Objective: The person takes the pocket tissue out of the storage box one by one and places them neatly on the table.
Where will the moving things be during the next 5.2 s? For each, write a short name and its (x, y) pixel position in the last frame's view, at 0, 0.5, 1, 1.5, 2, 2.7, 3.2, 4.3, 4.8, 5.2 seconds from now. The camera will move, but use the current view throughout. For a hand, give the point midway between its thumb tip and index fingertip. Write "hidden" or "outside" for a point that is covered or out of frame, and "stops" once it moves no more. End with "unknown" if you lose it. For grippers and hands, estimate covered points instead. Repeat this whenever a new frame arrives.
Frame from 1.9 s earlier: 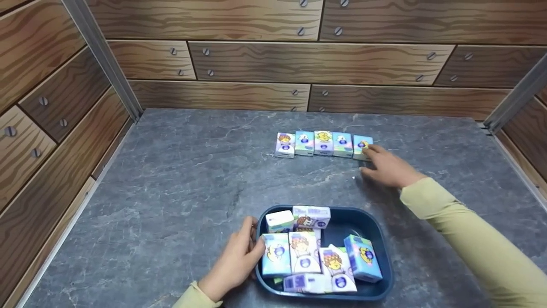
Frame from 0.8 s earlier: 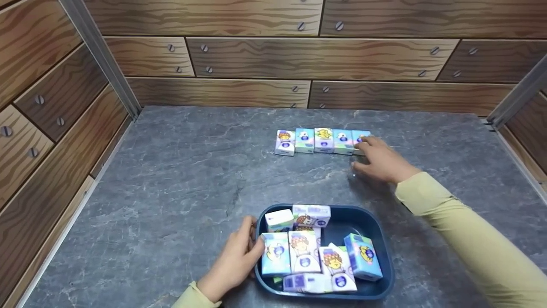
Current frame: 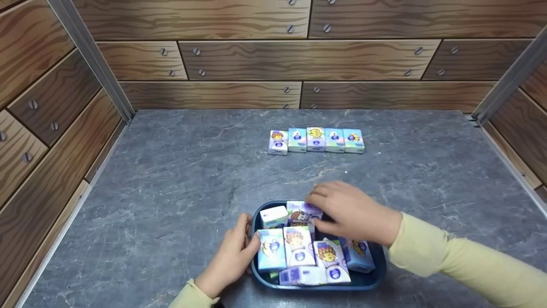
purple tissue pack with white cartoon: (304, 211) (306, 212) (314, 200) (313, 167) (315, 185) (283, 172) (277, 161) stops
right hand: (315, 213) (316, 215) (327, 203) (322, 170) (322, 192) (291, 179) (284, 167) (286, 154) stops

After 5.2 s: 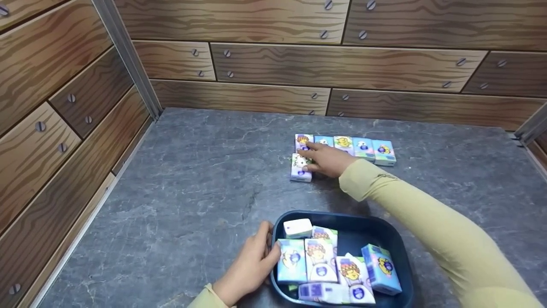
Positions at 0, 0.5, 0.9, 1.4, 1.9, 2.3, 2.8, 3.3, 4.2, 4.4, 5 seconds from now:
purple tissue pack with white cartoon: (323, 293) (323, 293) (323, 293) (323, 295) (343, 225) (353, 178) (334, 191) (323, 174) (324, 169) stops
right hand: (307, 164) (312, 174) (321, 229) (335, 301) (360, 235) (359, 185) (343, 202) (330, 185) unknown

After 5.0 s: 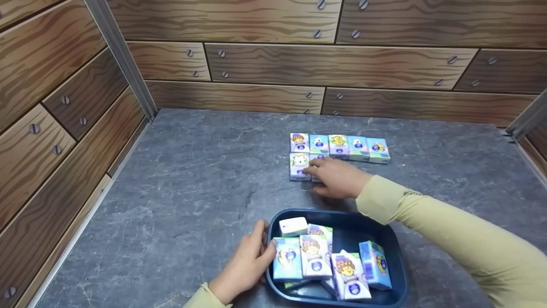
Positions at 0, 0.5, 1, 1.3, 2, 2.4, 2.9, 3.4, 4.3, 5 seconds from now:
purple tissue pack with cartoon girl: (315, 257) (315, 257) (315, 257) (315, 257) (319, 261) (326, 238) (356, 174) (357, 184) (342, 168) (342, 168)
right hand: (315, 184) (323, 192) (320, 246) (316, 267) (322, 267) (331, 246) (359, 185) (361, 189) (349, 179) (352, 181)

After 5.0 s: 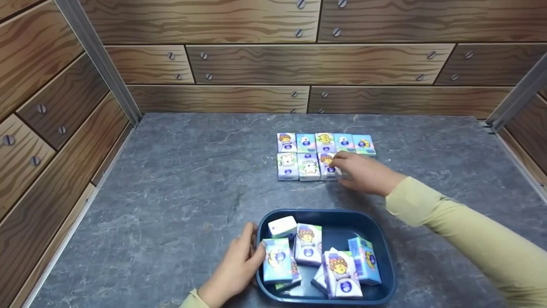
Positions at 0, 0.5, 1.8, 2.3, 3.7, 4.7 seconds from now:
purple tissue pack with cartoon girl: (343, 275) (343, 275) (340, 274) (339, 272) (382, 192) (357, 178)
right hand: (339, 178) (347, 191) (340, 279) (339, 278) (381, 198) (359, 185)

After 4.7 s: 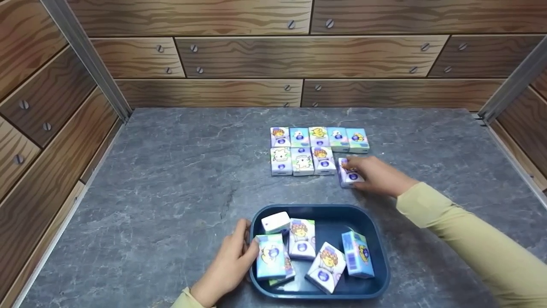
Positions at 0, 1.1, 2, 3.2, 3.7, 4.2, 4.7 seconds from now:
purple tissue pack with cartoon girl: (350, 172) (344, 161) stops
blue tissue pack with yellow cartoon: (358, 254) (358, 254) (358, 254) (356, 254) (363, 211) (388, 190) (374, 181)
right hand: (353, 179) (348, 170) (352, 200) (352, 259) (360, 214) (385, 189) (374, 181)

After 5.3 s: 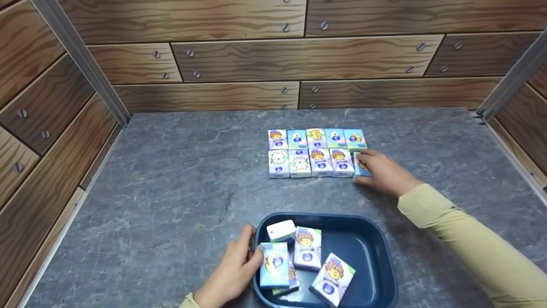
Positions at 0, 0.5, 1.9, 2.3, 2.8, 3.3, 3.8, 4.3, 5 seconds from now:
light blue tissue pack: (274, 265) (274, 265) (274, 265) (281, 270) (285, 269) (287, 270) (287, 221) (282, 181) (279, 190)
right hand: (360, 172) (357, 169) (315, 222) (285, 275) (288, 269) (289, 269) (295, 224) (289, 185) (293, 198)

